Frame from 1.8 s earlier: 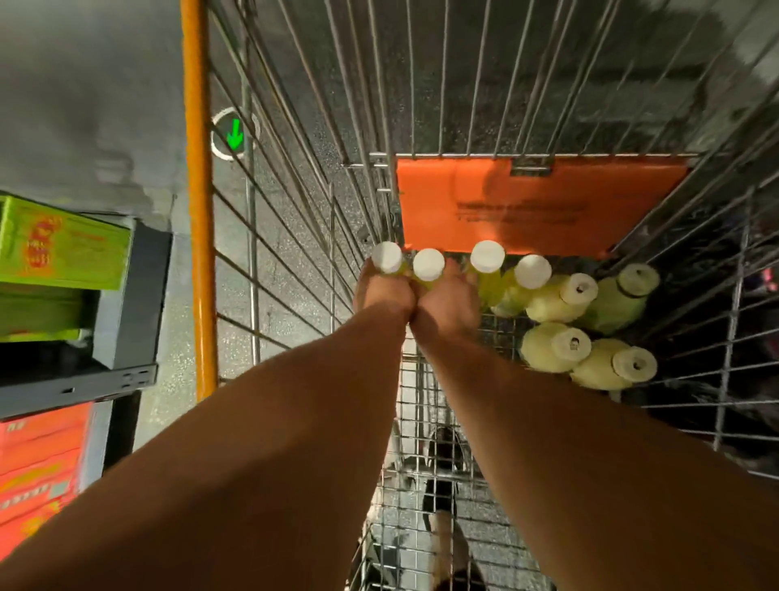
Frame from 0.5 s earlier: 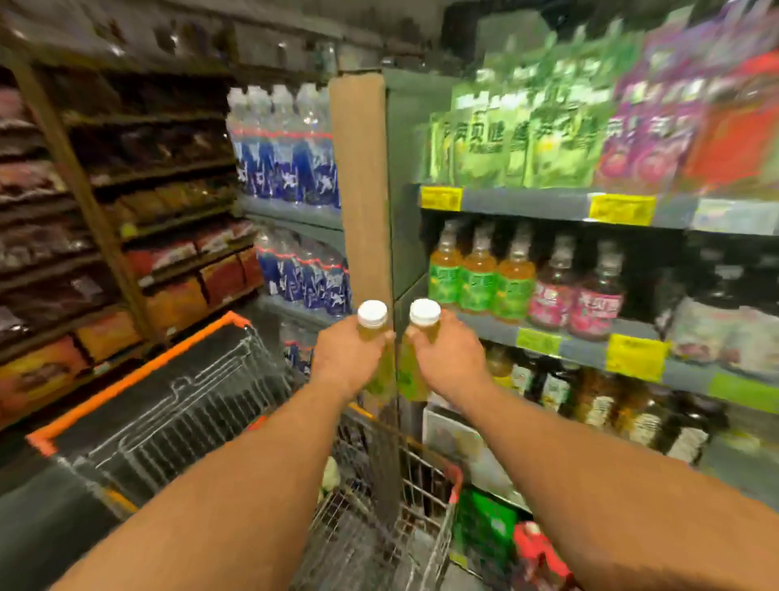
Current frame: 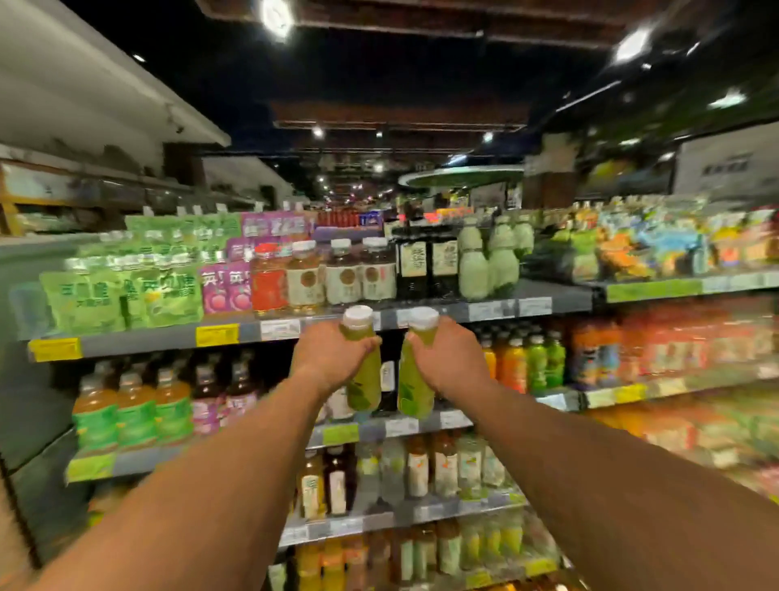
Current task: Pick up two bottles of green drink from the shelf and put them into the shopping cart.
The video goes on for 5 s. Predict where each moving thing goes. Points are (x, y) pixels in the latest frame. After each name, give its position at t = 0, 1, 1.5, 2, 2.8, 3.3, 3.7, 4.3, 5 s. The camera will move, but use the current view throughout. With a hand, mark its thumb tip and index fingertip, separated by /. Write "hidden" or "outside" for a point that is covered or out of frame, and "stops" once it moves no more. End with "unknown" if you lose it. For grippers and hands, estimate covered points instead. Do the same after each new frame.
green drink bottle with white cap: (362, 362) outside outside outside (777, 240) outside outside outside hidden
green drink bottle with white cap: (417, 366) outside outside outside outside outside outside outside hidden
left hand: (380, 336)/(358, 348) outside outside outside (748, 231)/(733, 237) (751, 228)/(744, 238) (767, 233)/(750, 244) outside/(753, 254) (725, 528)/(724, 577)
right hand: (411, 330)/(430, 329) outside outside outside (758, 226)/(755, 229) (760, 225)/(756, 231) (771, 228)/(772, 228) outside/(767, 251) (693, 475)/(618, 453)

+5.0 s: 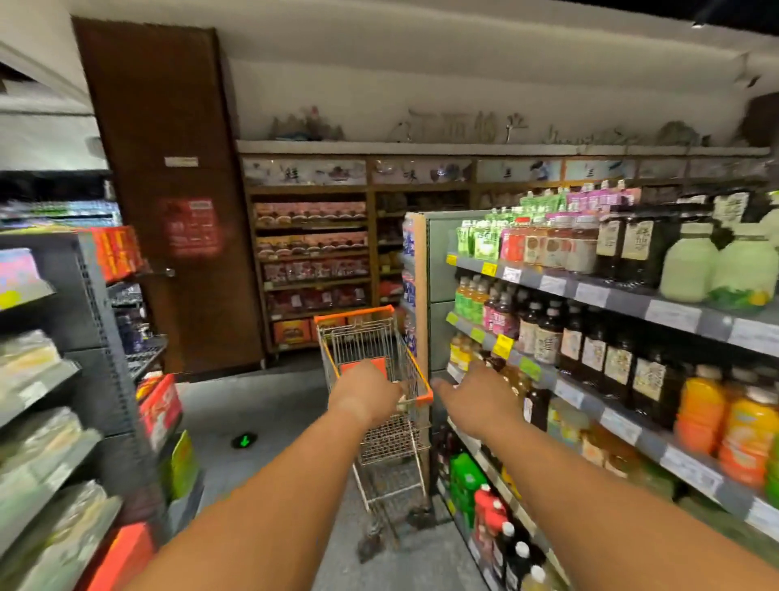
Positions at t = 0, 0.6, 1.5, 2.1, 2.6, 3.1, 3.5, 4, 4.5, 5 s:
green drink bottle with white cap: hidden (366, 393) (366, 393) (366, 393) (363, 392) (361, 363) (366, 311) (426, 289) (562, 339) hidden
green drink bottle with white cap: hidden (376, 392) (376, 392) (376, 392) (373, 393) (371, 362) (379, 316) (438, 293) (587, 361) hidden
left hand: (405, 383)/(388, 389) (387, 348)/(379, 351) (367, 346)/(358, 351) (367, 387)/(363, 393) (368, 391)/(364, 392) (363, 362)/(360, 364) (371, 310)/(370, 312) (432, 281)/(436, 284) (568, 311)/(611, 324) unknown
right hand: (434, 374)/(467, 375) (398, 345)/(416, 347) (373, 350)/(383, 354) (372, 388)/(377, 390) (369, 393)/(376, 391) (366, 361)/(370, 360) (372, 313)/(380, 313) (432, 281)/(446, 284) (578, 321)/(611, 343) unknown

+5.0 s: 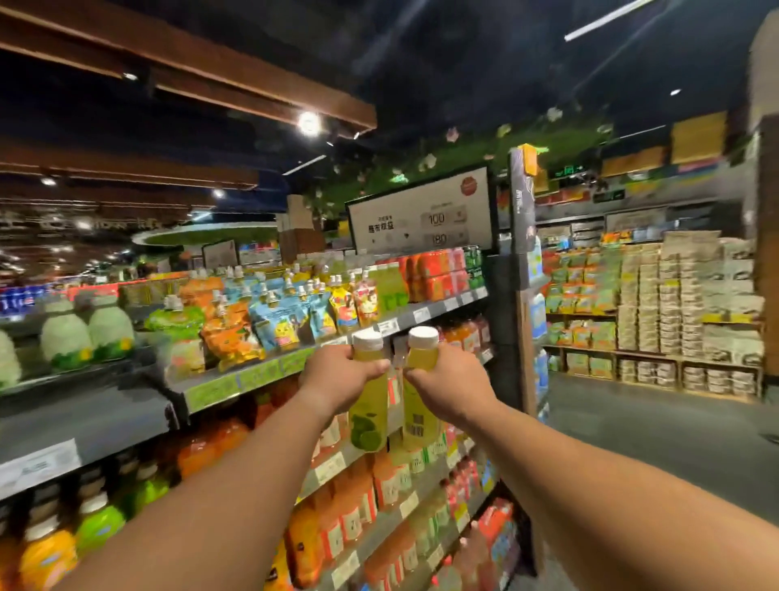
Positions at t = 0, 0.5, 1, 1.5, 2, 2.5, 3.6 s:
green drink bottle with white cap: (368, 394) (431, 325) (415, 278) (399, 291) (396, 293) (408, 289) hidden
green drink bottle with white cap: (421, 388) (455, 326) (428, 279) (409, 287) (405, 290) (412, 288) hidden
left hand: (391, 361)/(374, 365) (445, 299)/(430, 304) (426, 262)/(412, 263) (408, 269)/(387, 276) (407, 272)/(382, 278) (416, 276)/(399, 290) unknown
right hand: (405, 367)/(420, 373) (447, 312)/(451, 313) (426, 271)/(429, 267) (409, 275)/(410, 274) (406, 276)/(409, 283) (410, 283)/(418, 277) outside

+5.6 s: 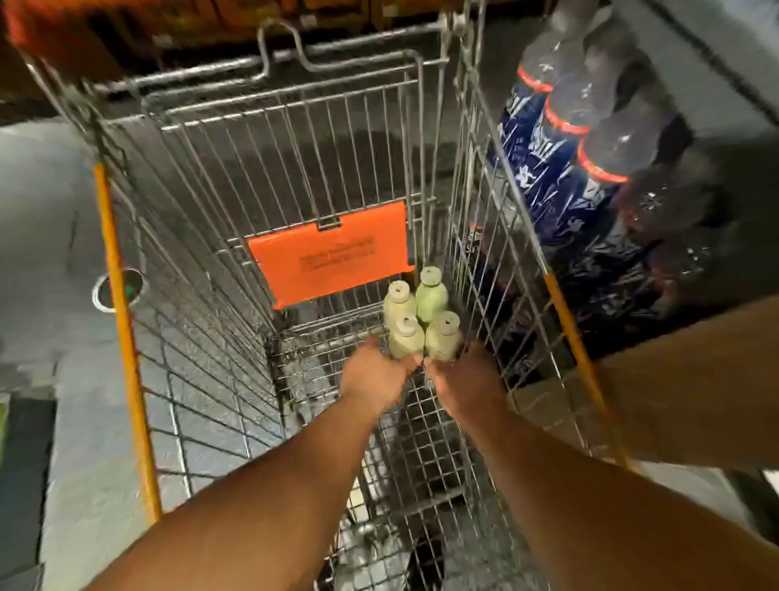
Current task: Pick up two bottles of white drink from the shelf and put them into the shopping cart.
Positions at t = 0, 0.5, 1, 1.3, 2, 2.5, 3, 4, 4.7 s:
creamy white drink bottle: (407, 338) (402, 331) (387, 336) (391, 300) hidden hidden hidden hidden hidden
creamy white drink bottle: (443, 338) (435, 329) (423, 334) (468, 314) hidden hidden hidden hidden hidden
left hand: (423, 351)/(375, 345) (422, 335)/(401, 323) (406, 339)/(387, 331) (428, 302)/(401, 294) unknown
right hand: (433, 361)/(455, 359) (422, 339)/(454, 326) (405, 349)/(416, 334) (435, 330)/(465, 308) unknown

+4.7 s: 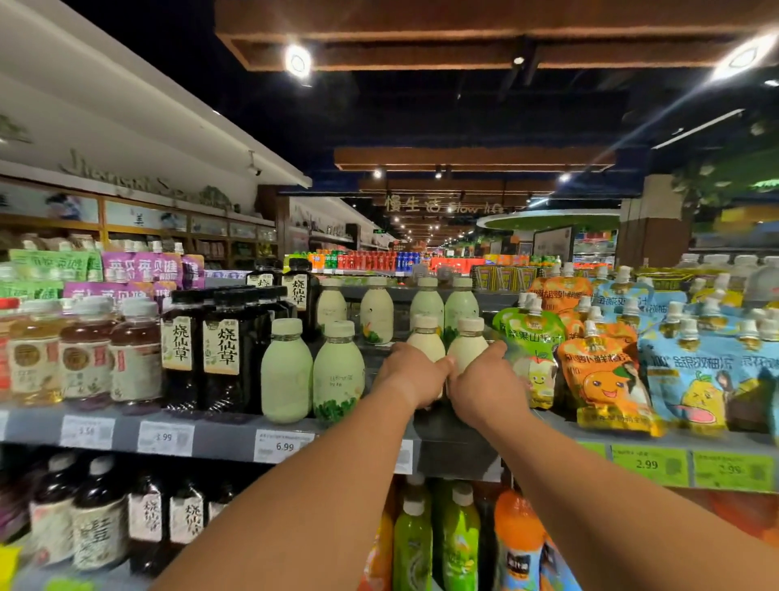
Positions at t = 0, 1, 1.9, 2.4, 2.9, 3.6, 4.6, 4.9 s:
left hand: (455, 358)/(414, 354) outside outside unknown
right hand: (454, 362)/(501, 348) outside outside outside outside outside outside outside

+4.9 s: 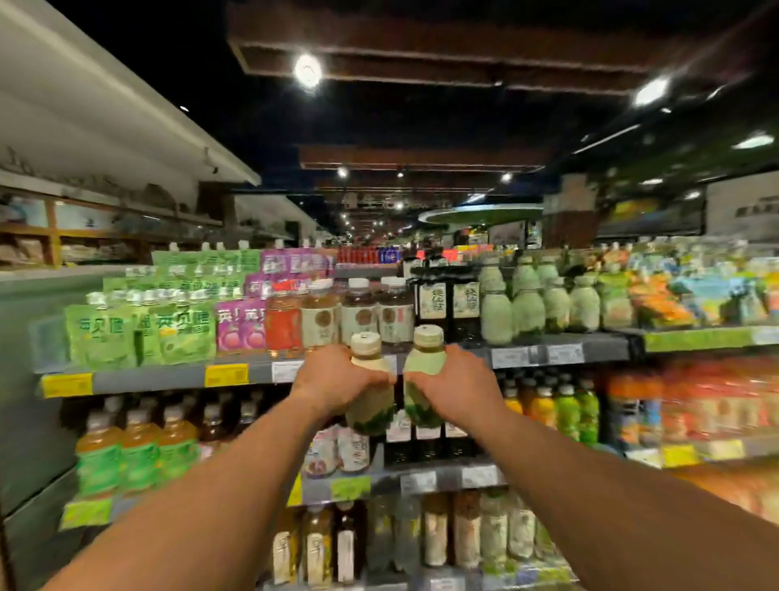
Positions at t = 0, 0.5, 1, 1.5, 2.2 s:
creamy white drink bottle: (369, 384) (540, 346) (589, 293) (579, 310) (581, 309)
pale greenish-white drink bottle: (425, 377) (590, 351) (621, 295) (598, 305) (599, 307)
left hand: (393, 375)/(367, 372) (566, 339)/(536, 339) (611, 288)/(579, 291) (605, 300)/(568, 304) (596, 299)/(576, 301)
right hand: (405, 369)/(433, 358) (579, 346)/(587, 344) (610, 292)/(632, 289) (587, 302)/(606, 304) (595, 306)/(610, 301)

